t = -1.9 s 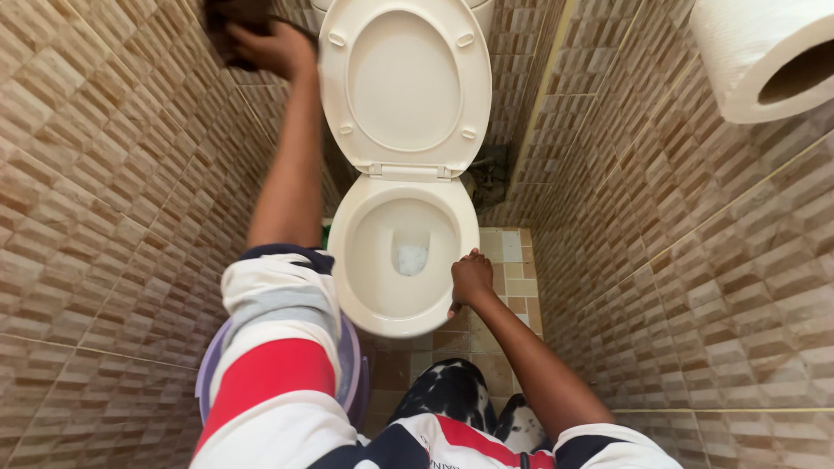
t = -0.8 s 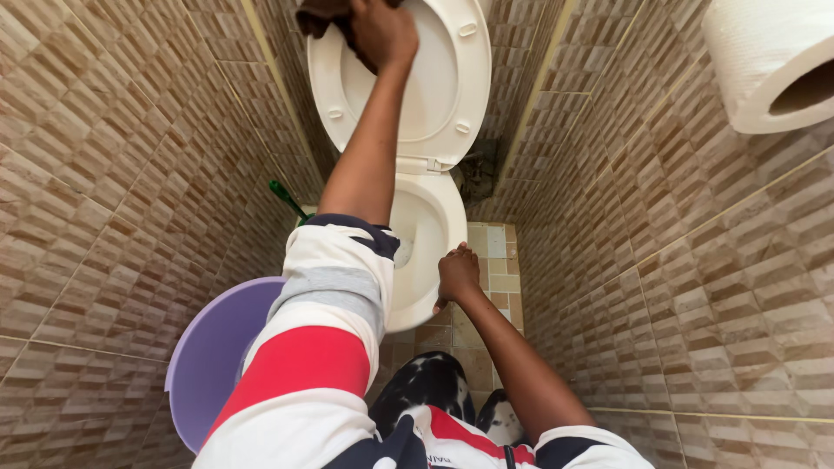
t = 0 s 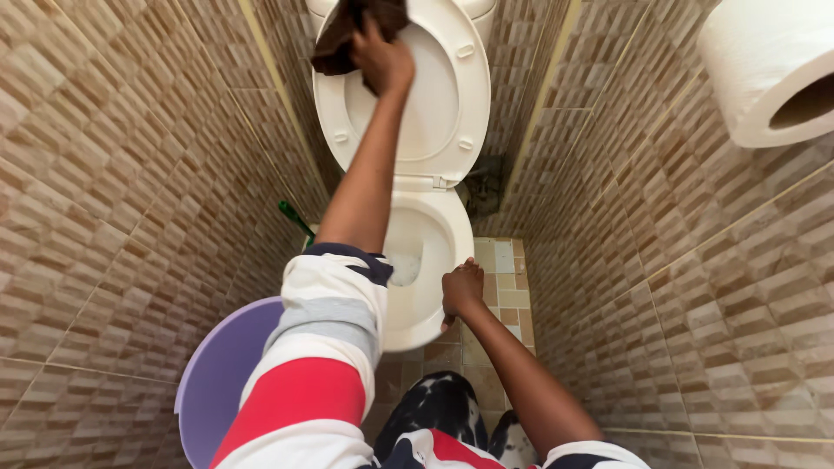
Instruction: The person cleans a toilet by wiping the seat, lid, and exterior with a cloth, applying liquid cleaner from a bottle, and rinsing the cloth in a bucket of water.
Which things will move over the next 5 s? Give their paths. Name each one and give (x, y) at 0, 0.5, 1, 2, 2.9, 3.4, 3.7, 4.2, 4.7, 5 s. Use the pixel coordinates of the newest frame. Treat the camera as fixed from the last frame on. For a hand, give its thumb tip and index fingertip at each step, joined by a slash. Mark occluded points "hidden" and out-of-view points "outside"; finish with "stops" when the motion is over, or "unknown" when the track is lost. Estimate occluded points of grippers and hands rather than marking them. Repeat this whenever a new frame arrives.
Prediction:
dark brown cloth: (352, 33) (442, 88) (460, 86) (453, 69) (440, 170) (446, 172) (404, 177) (464, 173) (471, 171) (483, 137)
left hand: (392, 41)/(363, 8) (451, 121)/(452, 118) (467, 107)/(469, 102) (453, 103)/(459, 84) (435, 188)/(440, 177) (450, 186)/(452, 178) (414, 192)/(412, 185) (463, 197)/(470, 179) (471, 162)/(469, 161) (476, 122)/(482, 114)
right hand: (451, 325)/(460, 277) (445, 325)/(463, 261) (442, 326)/(460, 259) (447, 323)/(462, 260) (447, 326)/(460, 269) (453, 326)/(460, 278) (450, 320)/(458, 279) (453, 318)/(458, 273) (450, 322)/(456, 278) (448, 320)/(454, 279)

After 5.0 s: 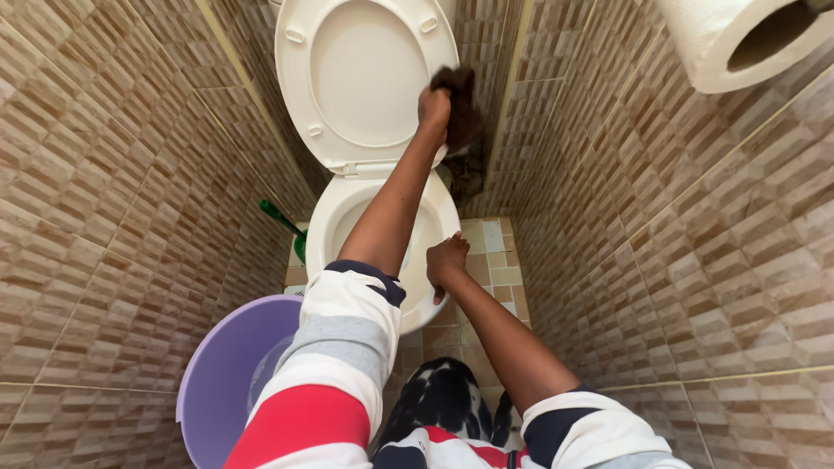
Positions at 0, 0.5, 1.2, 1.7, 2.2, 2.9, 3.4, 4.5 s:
dark brown cloth: (457, 107) (456, 127) (403, 167) (423, 178) (415, 170) (270, 92) (301, 123) (315, 81)
left hand: (449, 91)/(454, 83) (455, 148)/(458, 131) (402, 172)/(399, 163) (436, 179)/(431, 175) (420, 176)/(424, 166) (284, 110)/(259, 83) (322, 138)/(304, 119) (284, 41)/(270, 25)

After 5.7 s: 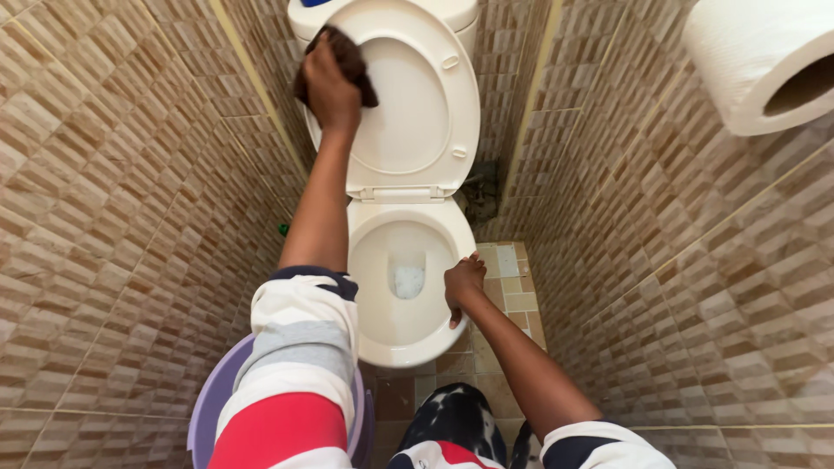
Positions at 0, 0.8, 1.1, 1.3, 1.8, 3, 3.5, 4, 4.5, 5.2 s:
dark brown cloth: (336, 68) (377, 156) (374, 164) (340, 197) (388, 208) (454, 240) (312, 299) (343, 183) (295, 159) (260, 105)
left hand: (333, 75)/(322, 35) (404, 163)/(385, 141) (365, 175)/(352, 158) (364, 188)/(340, 181) (399, 213)/(402, 204) (459, 280)/(470, 260) (335, 322)/(339, 303) (258, 170)/(305, 157) (222, 164)/(266, 184) (217, 113)/(278, 111)
right hand: (456, 326)/(462, 280) (454, 324)/(462, 274) (455, 323)/(461, 275) (455, 322)/(463, 271) (449, 322)/(464, 262) (450, 303)/(500, 268) (501, 363)/(543, 359) (421, 155)/(421, 197) (330, 34)/(341, 64) (265, 67)/(276, 87)

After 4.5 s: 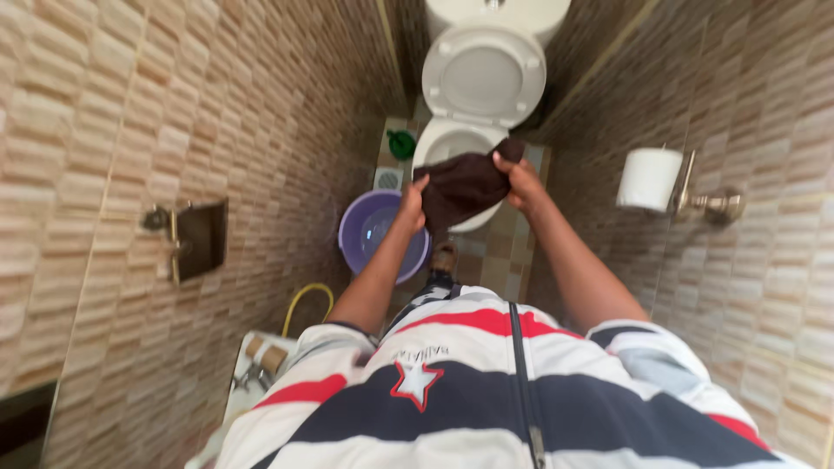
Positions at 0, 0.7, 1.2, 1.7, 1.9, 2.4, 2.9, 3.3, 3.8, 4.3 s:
dark brown cloth: (464, 186) (442, 128) (389, 124) (434, 127) (423, 137) (415, 151) (439, 129) (488, 138) (461, 212) (423, 139)
left hand: (429, 173)/(439, 175) (412, 114)/(443, 114) (411, 126)/(398, 122) (453, 143)/(444, 131) (427, 157)/(417, 144) (435, 161)/(425, 149) (468, 142)/(459, 131) (505, 160)/(504, 149) (448, 232)/(457, 230) (414, 149)/(421, 146)
right hand: (499, 153)/(497, 151) (458, 132)/(456, 130) (468, 142)/(467, 145) (460, 133)/(459, 126) (461, 137)/(461, 130) (464, 144)/(464, 139) (479, 134)/(481, 130) (494, 132)/(497, 127) (476, 132)/(479, 123) (481, 137)/(482, 130)

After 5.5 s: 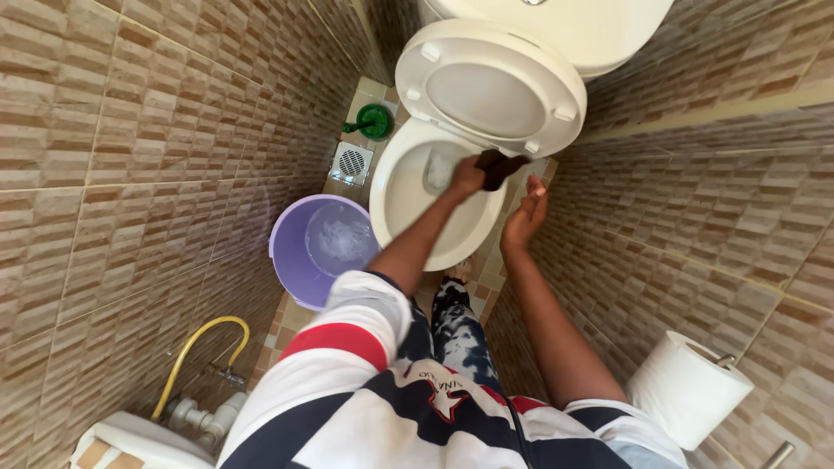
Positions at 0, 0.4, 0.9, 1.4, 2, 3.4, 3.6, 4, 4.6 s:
dark brown cloth: (496, 167) (415, 127) (371, 208) (479, 191) (404, 209) (420, 390) (387, 365) (317, 338) (296, 304)
left hand: (484, 169)/(489, 159) (416, 137)/(419, 129) (382, 229)/(388, 214) (446, 212)/(454, 193) (378, 218)/(398, 175) (358, 349)/(374, 327) (254, 314)/(272, 283) (228, 305)/(242, 309) (265, 295)/(271, 300)
right hand: (540, 190)/(533, 176) (529, 184)/(522, 172) (522, 174)/(513, 166) (545, 163)/(532, 153) (451, 174)/(432, 196) (437, 436)/(452, 396) (469, 360)/(470, 341) (390, 327)/(408, 307) (320, 311)/(326, 301)

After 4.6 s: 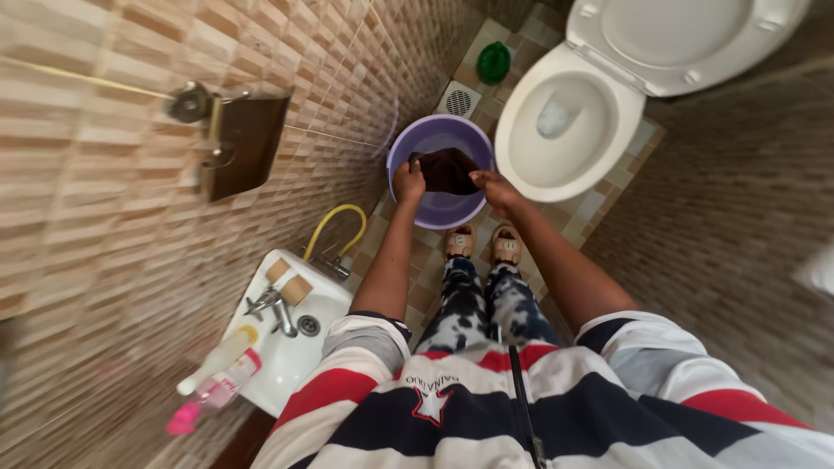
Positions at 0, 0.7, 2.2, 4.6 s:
left hand: (419, 159)/(417, 168) (431, 166)/(422, 151) (429, 150)/(421, 149) outside
right hand: (475, 174)/(473, 174) (469, 165)/(469, 163) (461, 149)/(460, 150) outside

